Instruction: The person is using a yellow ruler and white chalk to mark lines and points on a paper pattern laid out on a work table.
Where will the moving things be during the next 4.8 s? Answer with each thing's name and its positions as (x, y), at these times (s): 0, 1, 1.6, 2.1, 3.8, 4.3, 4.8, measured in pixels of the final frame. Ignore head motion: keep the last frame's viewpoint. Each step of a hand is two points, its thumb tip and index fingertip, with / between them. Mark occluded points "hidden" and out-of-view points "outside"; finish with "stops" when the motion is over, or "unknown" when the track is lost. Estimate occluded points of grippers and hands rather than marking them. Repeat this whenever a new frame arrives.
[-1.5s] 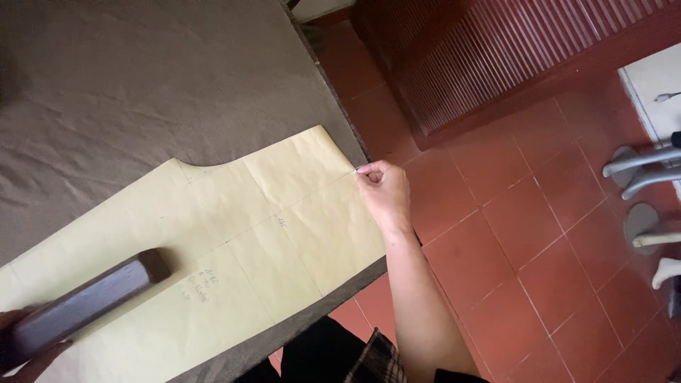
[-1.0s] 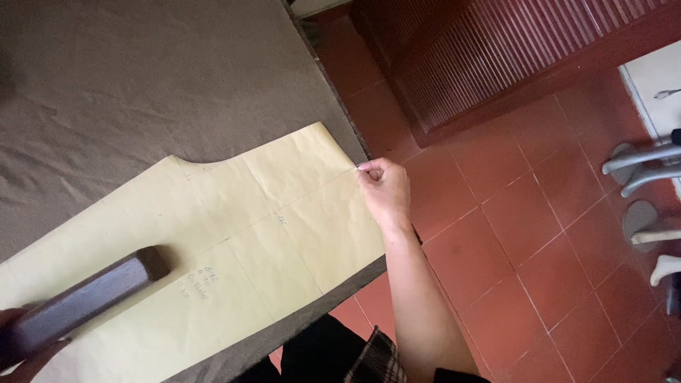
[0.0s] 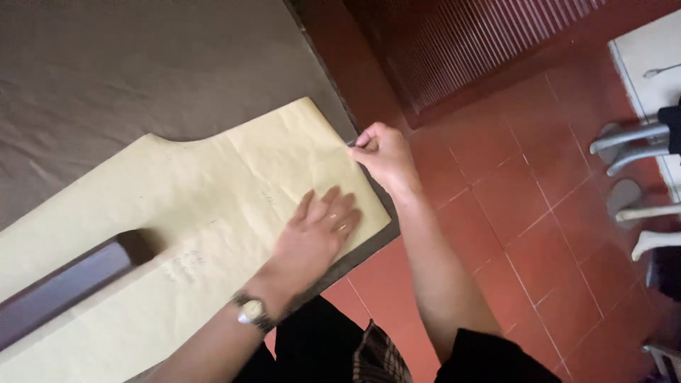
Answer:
pale yellow paper trouser pattern: (90, 250) (85, 248) (94, 253) (94, 255) (89, 270) (62, 280) (75, 275)
dark wooden bar weight: (43, 300) (43, 300) (43, 300) (44, 303) (57, 307) stops
left hand: (338, 236)/(354, 218) (348, 242)/(379, 217) (246, 241)/(245, 217) (78, 318)/(43, 277) outside outside outside
right hand: (352, 152)/(359, 144) (345, 157)/(349, 148) (351, 155)/(348, 157) (348, 155)/(345, 157) unknown

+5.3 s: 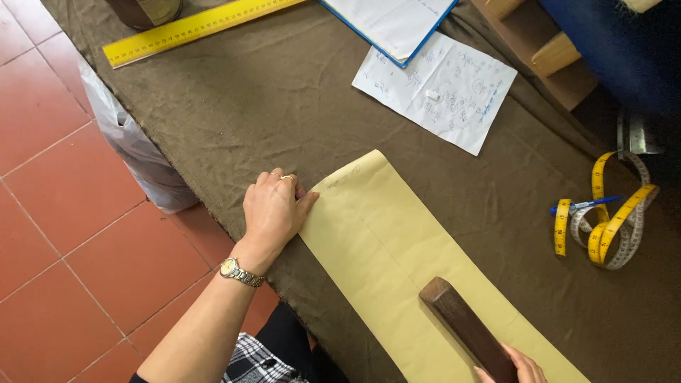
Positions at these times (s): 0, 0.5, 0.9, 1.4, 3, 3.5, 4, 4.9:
pale yellow paper trouser pattern: (500, 346) (499, 346) (482, 338) (485, 362) (466, 327) (461, 321) (448, 335) (475, 329)
dark wooden bar weight: (495, 360) (491, 359) (485, 349) (531, 381) hidden hidden (462, 325) (482, 343)
left hand: (314, 198)/(296, 202) (313, 197)/(295, 202) (311, 196)/(293, 201) (379, 234)/(382, 205) unknown
right hand: (479, 368)/(499, 344) (479, 362)/(499, 345) (477, 359)/(498, 343) outside/(524, 361) outside outside outside (480, 367)/(502, 346)

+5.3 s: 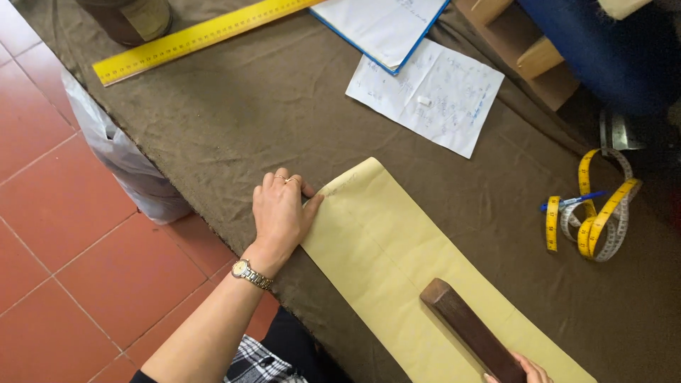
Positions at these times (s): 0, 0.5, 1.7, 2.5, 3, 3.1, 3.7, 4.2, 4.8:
pale yellow paper trouser pattern: (495, 346) (494, 350) (448, 333) stops
dark wooden bar weight: (493, 355) (493, 361) (487, 347) (487, 355) (483, 345) (476, 346) (484, 353) stops
left hand: (319, 197)/(307, 199) (318, 198)/(306, 202) (394, 277)/(403, 259) outside/(528, 368) outside/(528, 367) outside/(533, 377) (402, 268)/(411, 241) (380, 237)/(381, 199) (371, 223)/(371, 180)
right hand: (489, 375)/(511, 355) (492, 380)/(511, 357) outside outside outside outside outside unknown

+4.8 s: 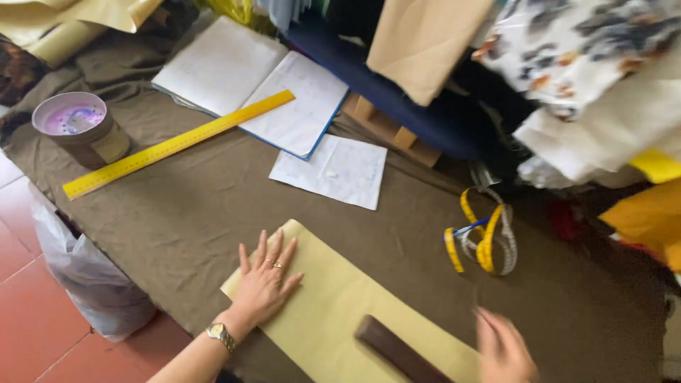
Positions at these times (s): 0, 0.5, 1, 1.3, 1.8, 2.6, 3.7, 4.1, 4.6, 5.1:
yellow ruler: (181, 144) (187, 148) (185, 157) (184, 161) (312, 265) outside outside outside outside outside
small white tailor's chalk: (331, 174) (342, 182) (334, 170) (351, 189) (496, 371) outside outside outside outside outside
left hand: (299, 273)/(293, 237) (171, 179)/(167, 162) (176, 166)/(172, 149) (174, 167)/(168, 164) (293, 264)/(284, 266) outside outside outside outside outside
right hand: (474, 312)/(471, 304) (345, 187)/(348, 181) (336, 175)/(342, 172) (351, 196)/(356, 194) (494, 379)/(495, 373) outside outside outside outside outside

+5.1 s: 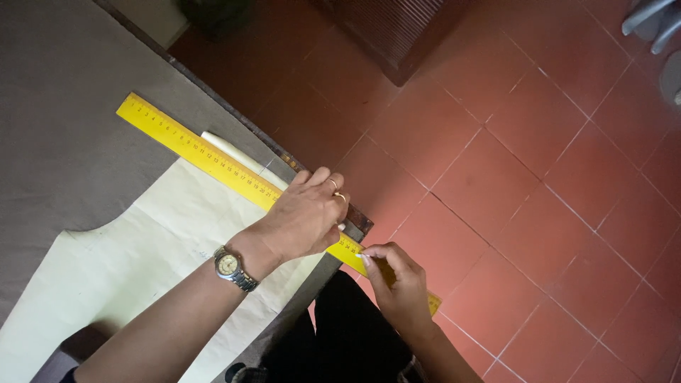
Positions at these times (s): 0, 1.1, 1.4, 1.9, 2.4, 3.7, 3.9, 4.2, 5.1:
yellow ruler: (281, 205) (281, 208) (282, 208) (291, 213) (289, 212) (264, 200) (259, 199) (255, 198) (273, 192)
small white tailor's chalk: (361, 255) (364, 257) (365, 257) (363, 259) (363, 258) (252, 139) (227, 132) (213, 130) (211, 132)
left hand: (335, 231)/(333, 217) (230, 157)/(204, 143) (212, 134)/(205, 123) (242, 286)/(179, 239) (242, 205)/(203, 174) (249, 189)/(211, 147) (247, 189)/(209, 146) (247, 188)/(210, 144) (269, 194)/(237, 152)
right hand: (366, 261)/(365, 257) (364, 267)/(368, 258) (367, 265)/(369, 260) (366, 265)/(368, 259) (365, 267)/(366, 261) (249, 147)/(247, 132) (226, 135)/(230, 131) (210, 129)/(218, 132) (214, 130)/(218, 130)

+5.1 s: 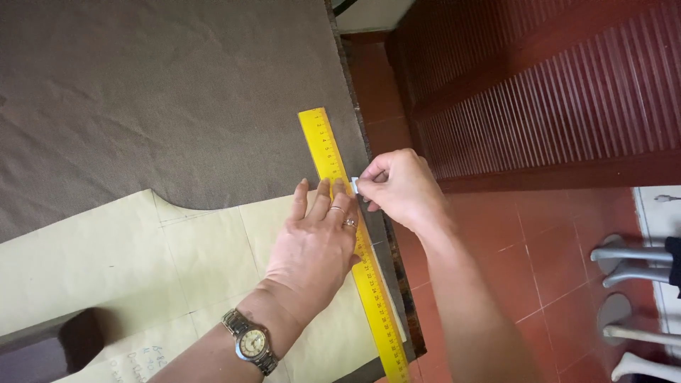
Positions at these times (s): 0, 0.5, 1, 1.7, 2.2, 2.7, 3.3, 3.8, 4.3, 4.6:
small white tailor's chalk: (355, 185) (356, 183) (363, 177) (360, 194) (370, 215) (367, 213) (375, 233) (372, 225) (381, 240) (383, 240)
left hand: (354, 262)/(350, 208) (352, 263)/(351, 209) (353, 262)/(350, 207) (354, 258)/(351, 203) (354, 258)/(352, 205) (350, 255)/(357, 239) (351, 254)/(364, 237) (350, 272)/(361, 241) (355, 285)/(363, 262) (352, 292)/(362, 264)
right hand: (364, 188)/(360, 186) (361, 187)/(359, 186) (367, 181)/(366, 177) (368, 197)/(364, 196) (378, 216)/(373, 214) (375, 216)/(372, 215) (378, 232)/(376, 233) (378, 227)/(375, 226) (384, 241)/(383, 242) (388, 245)/(387, 243)

